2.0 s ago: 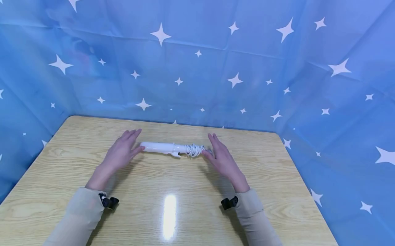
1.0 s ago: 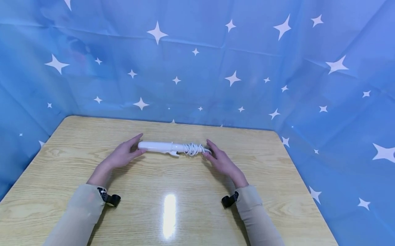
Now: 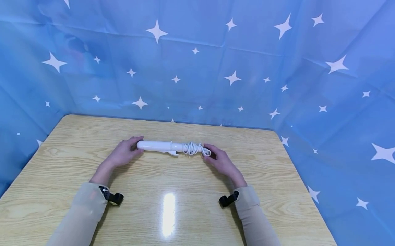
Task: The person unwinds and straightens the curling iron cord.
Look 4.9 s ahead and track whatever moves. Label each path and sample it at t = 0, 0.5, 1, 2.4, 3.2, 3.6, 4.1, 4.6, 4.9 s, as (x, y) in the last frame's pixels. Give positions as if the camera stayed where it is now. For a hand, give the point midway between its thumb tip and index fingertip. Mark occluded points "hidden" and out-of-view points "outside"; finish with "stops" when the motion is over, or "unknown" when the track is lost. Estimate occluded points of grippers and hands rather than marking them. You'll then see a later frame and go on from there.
right hand: (208, 151) (209, 153) (209, 154) (213, 150) (217, 144) (218, 144) stops

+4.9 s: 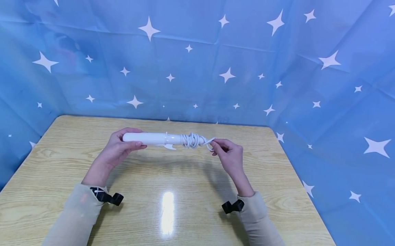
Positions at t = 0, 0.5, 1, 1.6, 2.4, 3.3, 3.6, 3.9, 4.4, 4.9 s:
white curling iron with cord: (165, 139) (163, 140) (163, 141) (160, 140) (156, 138) (156, 140) stops
left hand: (146, 138) (144, 139) (143, 140) (140, 139) (135, 136) (135, 138) stops
right hand: (216, 142) (218, 146) (217, 144) (216, 150) (227, 153) (216, 152) (214, 150) (211, 152) (212, 153) (218, 152)

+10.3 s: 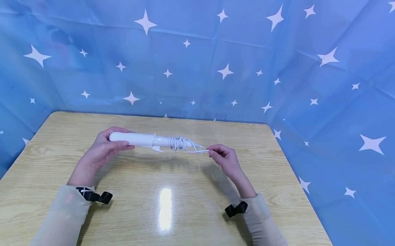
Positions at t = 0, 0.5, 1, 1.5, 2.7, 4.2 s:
white curling iron with cord: (153, 141) (153, 140) (153, 141) (152, 141) (149, 142) (143, 139)
left hand: (132, 139) (132, 139) (131, 139) (131, 138) (126, 139) (121, 138)
right hand: (214, 151) (214, 151) (215, 151) (214, 152) (217, 150) (204, 152)

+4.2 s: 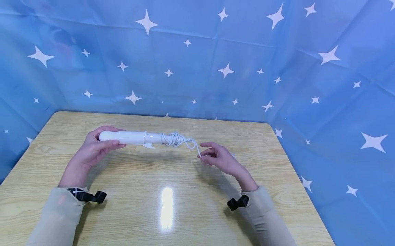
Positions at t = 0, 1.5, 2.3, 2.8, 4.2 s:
white curling iron with cord: (145, 138) (142, 141) (140, 141) (141, 142) (145, 148)
right hand: (205, 151) (212, 152) (218, 148) (214, 150) (201, 141)

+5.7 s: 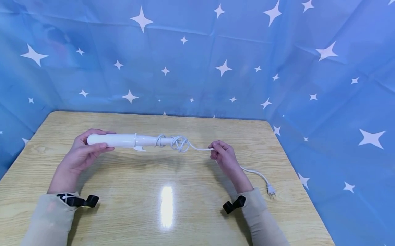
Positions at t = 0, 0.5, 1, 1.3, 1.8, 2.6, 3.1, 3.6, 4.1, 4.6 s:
white curling iron with cord: (135, 140) (137, 141) (137, 142) (138, 142) (140, 144) (138, 145) (125, 139) (115, 136) (118, 139) (127, 141)
left hand: (110, 140) (112, 140) (113, 141) (114, 141) (117, 142) (114, 142) (100, 140) (87, 140) (92, 141) (101, 140)
right hand: (217, 146) (212, 146) (206, 144) (204, 141) (201, 133) (196, 144) (210, 142) (212, 140) (198, 137) (193, 135)

